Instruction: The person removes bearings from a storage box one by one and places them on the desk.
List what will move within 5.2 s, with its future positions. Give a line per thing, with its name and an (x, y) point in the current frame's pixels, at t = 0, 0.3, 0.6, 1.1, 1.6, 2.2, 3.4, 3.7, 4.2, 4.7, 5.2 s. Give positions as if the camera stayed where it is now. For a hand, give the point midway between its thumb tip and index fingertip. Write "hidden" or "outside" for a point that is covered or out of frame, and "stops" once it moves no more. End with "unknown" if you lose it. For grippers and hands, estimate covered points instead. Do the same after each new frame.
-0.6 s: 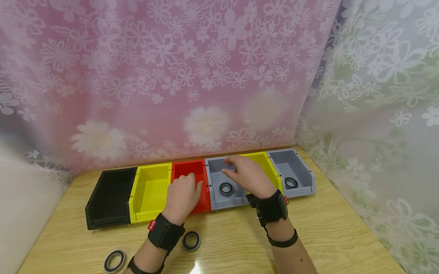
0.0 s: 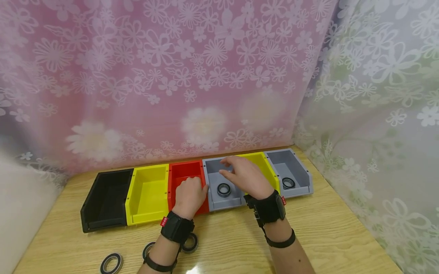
black and silver ring bearing: (224, 190) (224, 190) (224, 190) (224, 190) (219, 190) (217, 191) (216, 190) (216, 189) (218, 182) (219, 183) (218, 192)
right hand: (223, 169) (220, 170) (218, 173) (220, 181) (223, 191) (222, 191) (221, 191) (221, 191) (221, 186) (219, 185) (217, 193)

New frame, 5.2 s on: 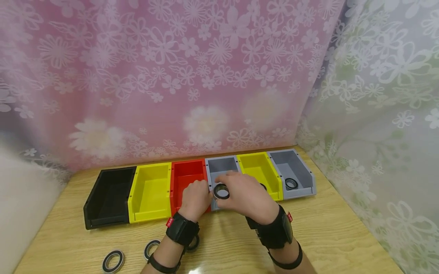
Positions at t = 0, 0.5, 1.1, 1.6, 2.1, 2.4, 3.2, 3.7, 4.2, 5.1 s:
black and silver ring bearing: (222, 192) (224, 209) (225, 218) (225, 220) (222, 224) (221, 225) (221, 226) (225, 229) stops
right hand: (220, 193) (226, 211) (227, 220) (229, 222) (226, 227) (225, 227) (225, 227) (223, 224) (219, 214) (235, 177)

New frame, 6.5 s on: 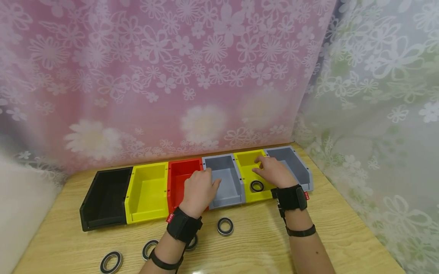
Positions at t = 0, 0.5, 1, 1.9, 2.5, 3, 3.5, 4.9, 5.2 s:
black and silver ring bearing: (257, 186) (257, 186) (257, 186) (253, 187) (252, 185) (252, 179) (258, 172) (263, 188) (266, 203)
left hand: (219, 180) (242, 183) (247, 186) stops
right hand: (256, 166) (257, 172) (258, 176) (254, 185) (256, 186) (253, 183) (259, 173) (260, 188) (266, 204)

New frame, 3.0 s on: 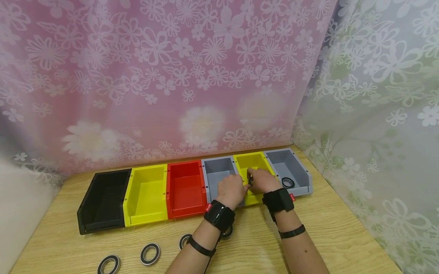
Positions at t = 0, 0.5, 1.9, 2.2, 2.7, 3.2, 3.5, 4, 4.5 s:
black and silver ring bearing: (250, 180) (257, 173) (261, 189) (264, 204) (262, 221) (259, 224) stops
right hand: (252, 185) (257, 175) (259, 189) (264, 205) (264, 223) (263, 227) (264, 229) (263, 229) (262, 221)

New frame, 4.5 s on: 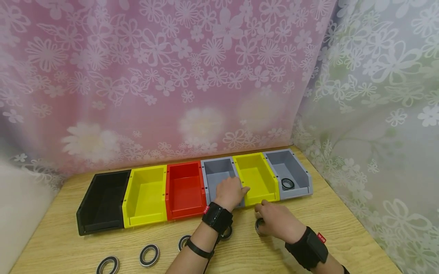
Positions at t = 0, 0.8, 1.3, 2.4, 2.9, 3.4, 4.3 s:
left hand: (247, 192) (247, 193) (247, 193) (260, 176) (281, 177) (280, 174) (281, 183)
right hand: (261, 222) (258, 171) (264, 165) (291, 159) (290, 160) (288, 162) (282, 171)

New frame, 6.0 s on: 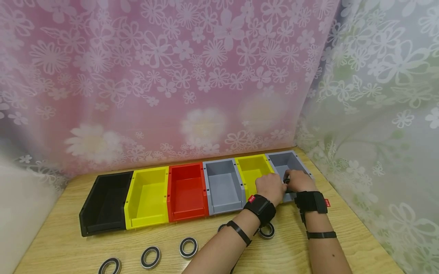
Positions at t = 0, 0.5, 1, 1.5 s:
black and silver ring bearing: (287, 179) (293, 175) (296, 173) (297, 176)
right hand: (288, 183) (293, 176) (295, 174) (292, 176)

